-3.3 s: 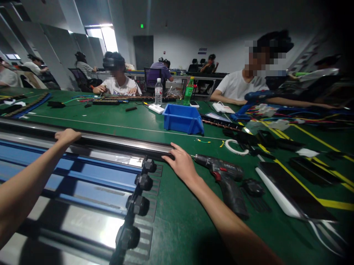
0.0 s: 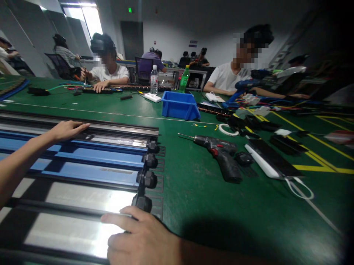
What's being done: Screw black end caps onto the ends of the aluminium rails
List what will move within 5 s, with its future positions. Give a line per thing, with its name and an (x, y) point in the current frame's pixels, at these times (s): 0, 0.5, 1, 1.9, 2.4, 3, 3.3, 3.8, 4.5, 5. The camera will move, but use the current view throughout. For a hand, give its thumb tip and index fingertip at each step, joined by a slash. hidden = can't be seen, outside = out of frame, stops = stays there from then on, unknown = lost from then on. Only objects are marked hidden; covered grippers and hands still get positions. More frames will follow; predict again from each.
black-edged aluminium rail: hidden hidden hidden (39, 133) (41, 140) stops
right hand: outside/(117, 256) outside outside outside outside outside outside outside stops

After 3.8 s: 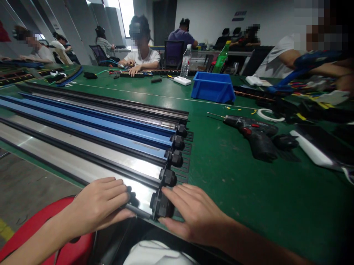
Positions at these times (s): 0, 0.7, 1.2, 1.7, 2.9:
left hand: (130, 208)/(124, 207) (155, 222)/(145, 218) (147, 219)/(143, 215) (132, 214)/(134, 213) (150, 220)/(145, 219)
right hand: (163, 217)/(163, 192) (163, 216)/(160, 191) (163, 217)/(161, 193) (161, 217)/(164, 200) (159, 220)/(163, 199)

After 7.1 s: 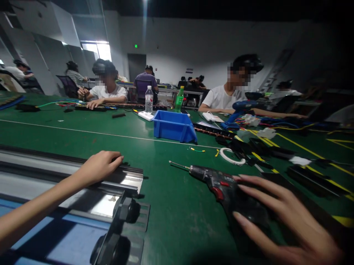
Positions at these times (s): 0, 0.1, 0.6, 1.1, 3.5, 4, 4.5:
black-edged aluminium rail: (69, 166) (64, 166) (71, 165) (96, 167) hidden (108, 177) (103, 176)
black end cap: (252, 211) (218, 200) (164, 189) (162, 190) (144, 187) stops
right hand: (239, 209)/(239, 186) (206, 206)/(199, 181) (159, 199)/(154, 178) (170, 199)/(164, 181) (162, 214)/(150, 199) (161, 218)/(151, 206) (201, 161)/(204, 165)

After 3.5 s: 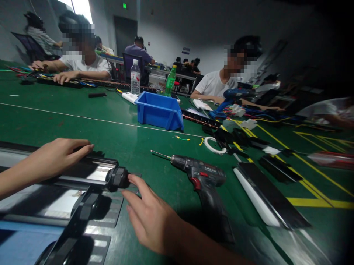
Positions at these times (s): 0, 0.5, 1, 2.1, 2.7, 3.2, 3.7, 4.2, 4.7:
black-edged aluminium rail: hidden (66, 170) (55, 171) (32, 171) stops
black and red cordless drill: (204, 181) (204, 181) (203, 183) (228, 258) (228, 241) stops
right hand: (132, 209)/(121, 193) (130, 215)/(120, 202) (182, 151)/(186, 154) (195, 197)/(196, 202) (189, 163)/(191, 164) (171, 175)/(173, 181) (139, 209)/(130, 199) (144, 214)/(139, 215) (147, 216)/(141, 219)

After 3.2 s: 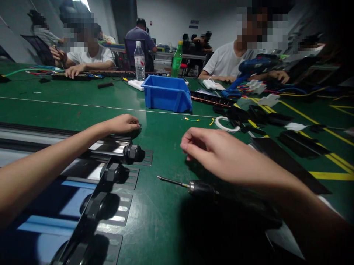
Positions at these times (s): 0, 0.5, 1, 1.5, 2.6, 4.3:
right hand: (181, 146)/(183, 151) (154, 174)/(145, 167) (159, 179)/(154, 180) (161, 180)/(156, 183) unknown

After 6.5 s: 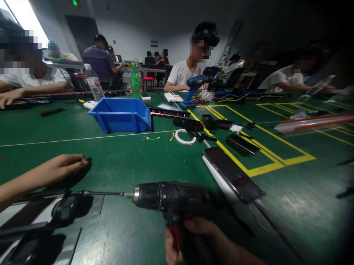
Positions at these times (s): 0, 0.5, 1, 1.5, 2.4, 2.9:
black-edged aluminium rail: (25, 212) (25, 212) (25, 212) outside outside outside
black end cap: (71, 208) (71, 208) (71, 208) (64, 204) (80, 204) (81, 202)
black and red cordless drill: (180, 208) (173, 188) (158, 176) (158, 180) hidden hidden
small screw: (81, 192) (85, 162) (82, 166) (70, 184) hidden hidden
left hand: (89, 163)/(85, 169) (87, 160)/(83, 166) (64, 138)/(66, 144) (52, 217)/(42, 212) (57, 216)/(48, 227) (56, 218)/(46, 227)
right hand: (188, 223)/(170, 243) (173, 194)/(163, 215) (147, 183)/(142, 193) (148, 184)/(143, 198) unknown

